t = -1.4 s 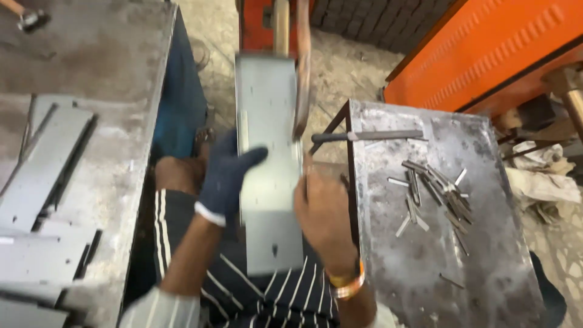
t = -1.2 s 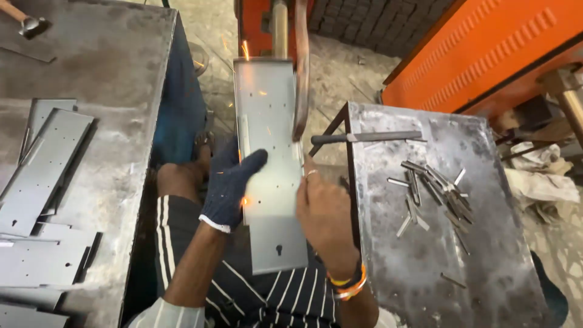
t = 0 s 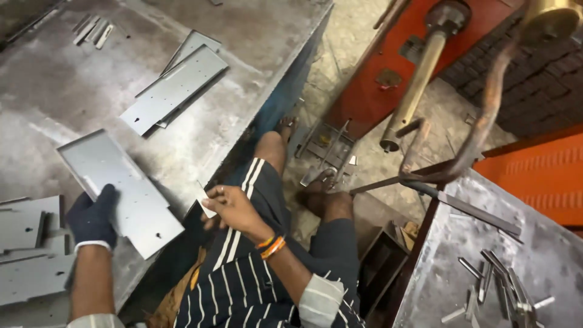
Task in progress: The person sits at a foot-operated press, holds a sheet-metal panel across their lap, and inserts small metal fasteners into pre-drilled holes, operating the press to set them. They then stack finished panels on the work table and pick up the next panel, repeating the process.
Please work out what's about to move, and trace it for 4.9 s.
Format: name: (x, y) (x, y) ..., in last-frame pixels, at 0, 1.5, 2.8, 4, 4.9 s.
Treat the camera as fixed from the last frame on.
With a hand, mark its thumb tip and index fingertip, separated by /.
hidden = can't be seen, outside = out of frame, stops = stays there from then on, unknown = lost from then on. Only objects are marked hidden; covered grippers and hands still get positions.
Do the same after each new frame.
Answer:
grey sheet-metal panel: (120, 191) (83, 190) hidden hidden hidden
grey sheet-metal panel: (175, 89) (187, 137) (327, 186) (354, 210) (337, 216)
flat metal gauge strip: (204, 200) (211, 160) hidden (366, 212) (370, 220)
left hand: (110, 189)/(105, 184) (205, 159)/(158, 128) (307, 161)/(315, 164) (341, 216)/(341, 209) (326, 197)/(324, 199)
right hand: (205, 201)/(204, 201) (215, 161)/(211, 158) (409, 270)/(417, 278) (370, 214)/(372, 209) (364, 214)/(369, 214)

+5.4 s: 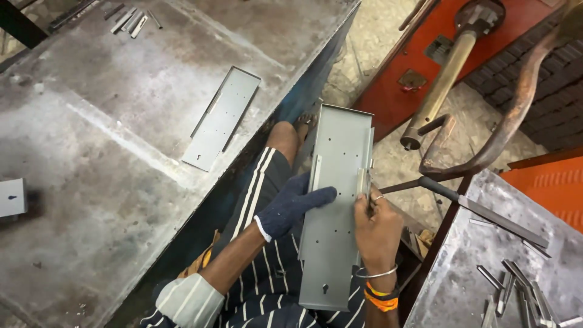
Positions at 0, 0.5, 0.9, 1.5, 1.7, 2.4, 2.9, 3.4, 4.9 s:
grey sheet-metal panel: (335, 205) (371, 204) (422, 210) (427, 215) (420, 217) (441, 173) (439, 171) (367, 173) (56, 230)
flat metal gauge strip: (369, 200) (395, 212) (431, 217) (431, 217) (426, 216) (431, 201) hidden hidden (237, 171)
small metal channel piece: (362, 182) (401, 188) (454, 196) (456, 199) (448, 198) (468, 163) (465, 167) (394, 157) (72, 210)
left hand: (331, 193)/(334, 185) (352, 194)/(357, 185) (393, 196)/(399, 179) (392, 197)/(395, 183) (389, 198)/(391, 184) (407, 151)/(412, 141) (405, 155)/(408, 147) (345, 166)/(347, 152) (237, 153)/(199, 118)
right hand: (361, 197)/(369, 182) (387, 203)/(395, 198) (429, 203)/(439, 194) (430, 204)/(438, 195) (423, 205)/(426, 201) (427, 198)/(446, 175) (424, 199)/(431, 201) (373, 167)/(382, 180) (238, 175)/(233, 178)

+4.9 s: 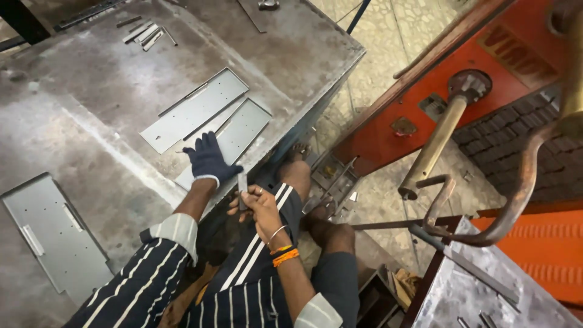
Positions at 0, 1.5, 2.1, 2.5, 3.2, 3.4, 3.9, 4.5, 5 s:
grey sheet-metal panel: (232, 137) (343, 228) (361, 243) (369, 251) (369, 253) (369, 247) (392, 256) (437, 264) (440, 268)
flat metal gauge strip: (243, 189) (426, 280) (431, 296) (435, 308) (386, 241) (388, 245) (394, 257) (432, 252) (427, 248)
small metal channel piece: hidden hidden outside (425, 305) (373, 242) (370, 239) (397, 240) (435, 234) (429, 234)
left hand: (242, 169)/(208, 132) (336, 194)/(338, 195) (352, 206)/(352, 206) (352, 213)/(347, 222) (351, 235)/(350, 230) (350, 233)/(350, 227) (359, 232)/(361, 225) (392, 250)/(394, 214) (393, 250)/(395, 219)
right hand: (244, 193)/(238, 195) (413, 271)/(415, 275) outside (429, 293)/(428, 302) (386, 241)/(388, 240) (366, 248)/(376, 237) (392, 250)/(404, 243) (430, 240)/(441, 228) (423, 240)/(430, 236)

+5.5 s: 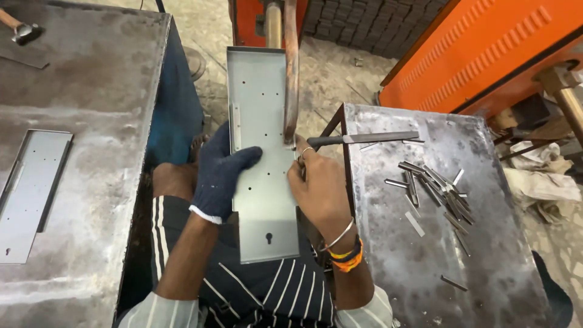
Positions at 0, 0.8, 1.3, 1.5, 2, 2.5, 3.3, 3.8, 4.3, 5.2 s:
grey sheet-metal panel: (263, 155) (265, 165) (171, 196) (89, 251) outside outside outside hidden hidden hidden
grey sheet-metal panel: hidden hidden (3, 196) (3, 196) (3, 196) (3, 196) (79, 222) (80, 215) (137, 212) (260, 206)
flat metal gauge strip: (302, 169) (307, 185) (188, 235) (144, 253) (133, 282) (142, 260) (138, 256) (213, 206) hidden hidden
small metal channel piece: (290, 137) (296, 150) (211, 169) hidden hidden hidden hidden hidden hidden hidden
small metal channel piece: hidden hidden hidden hidden hidden hidden (405, 189) (405, 189) (405, 189) (397, 176)
left hand: (257, 151)/(256, 126) (259, 166)/(254, 139) (180, 199)/(170, 182) (99, 250)/(87, 244) outside (79, 225)/(39, 212) (114, 226)/(89, 215) (98, 221)/(66, 211) unknown
right hand: (295, 166)/(297, 137) (299, 180)/(303, 156) (216, 194)/(234, 198) (148, 265)/(167, 261) (134, 287)/(139, 279) (145, 262)/(147, 264) (145, 259)/(146, 260) (215, 210)/(213, 203) (478, 241)/(498, 246) (395, 184)/(397, 177)

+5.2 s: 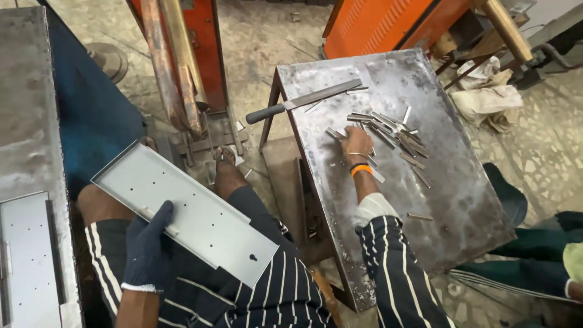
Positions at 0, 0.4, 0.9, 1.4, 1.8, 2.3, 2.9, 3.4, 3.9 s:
grey sheet-metal panel: (185, 212) (189, 212) (191, 211) (179, 220) (163, 222) (150, 227) (161, 203) (160, 189) (137, 147)
flat metal gauge strip: hidden (334, 133) (297, 156) (198, 192) (195, 198) (228, 186) (227, 156) (231, 151) (218, 143)
small metal channel piece: (335, 135) (338, 140) (280, 166) (136, 229) (132, 219) (126, 203) (144, 160) (141, 146) (135, 114)
left hand: (166, 207)/(169, 199) (173, 205)/(174, 195) (185, 213)/(181, 196) (190, 208)/(191, 199) (182, 209)/(184, 201) (174, 207)/(169, 181) (180, 174)/(174, 153) (181, 167)/(175, 145) (155, 121)/(149, 98)
right hand: (345, 140)/(346, 133) (339, 141)/(342, 135) (289, 161)/(296, 152) (192, 203)/(201, 191) (199, 205)/(194, 191) (213, 185)/(211, 155) (215, 157)/(212, 132) (215, 153)/(215, 133) (209, 144)/(202, 111)

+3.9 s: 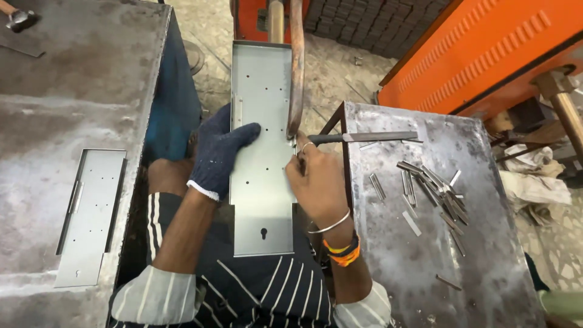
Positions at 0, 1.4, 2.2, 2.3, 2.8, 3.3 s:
grey sheet-metal panel: (263, 150) (55, 298) outside outside outside outside
flat metal gauge strip: (301, 162) (130, 251) (115, 286) (114, 285) (134, 215) (125, 219)
small metal channel piece: (291, 128) (60, 266) outside outside outside outside
left hand: (256, 129)/(255, 108) (84, 269)/(68, 261) outside outside (98, 253)/(33, 253) (131, 221)/(72, 208)
right hand: (294, 161)/(295, 131) (122, 254)/(144, 248) (113, 284)/(121, 287) (113, 282)/(121, 285) (134, 213)/(132, 217) (126, 217)/(125, 219)

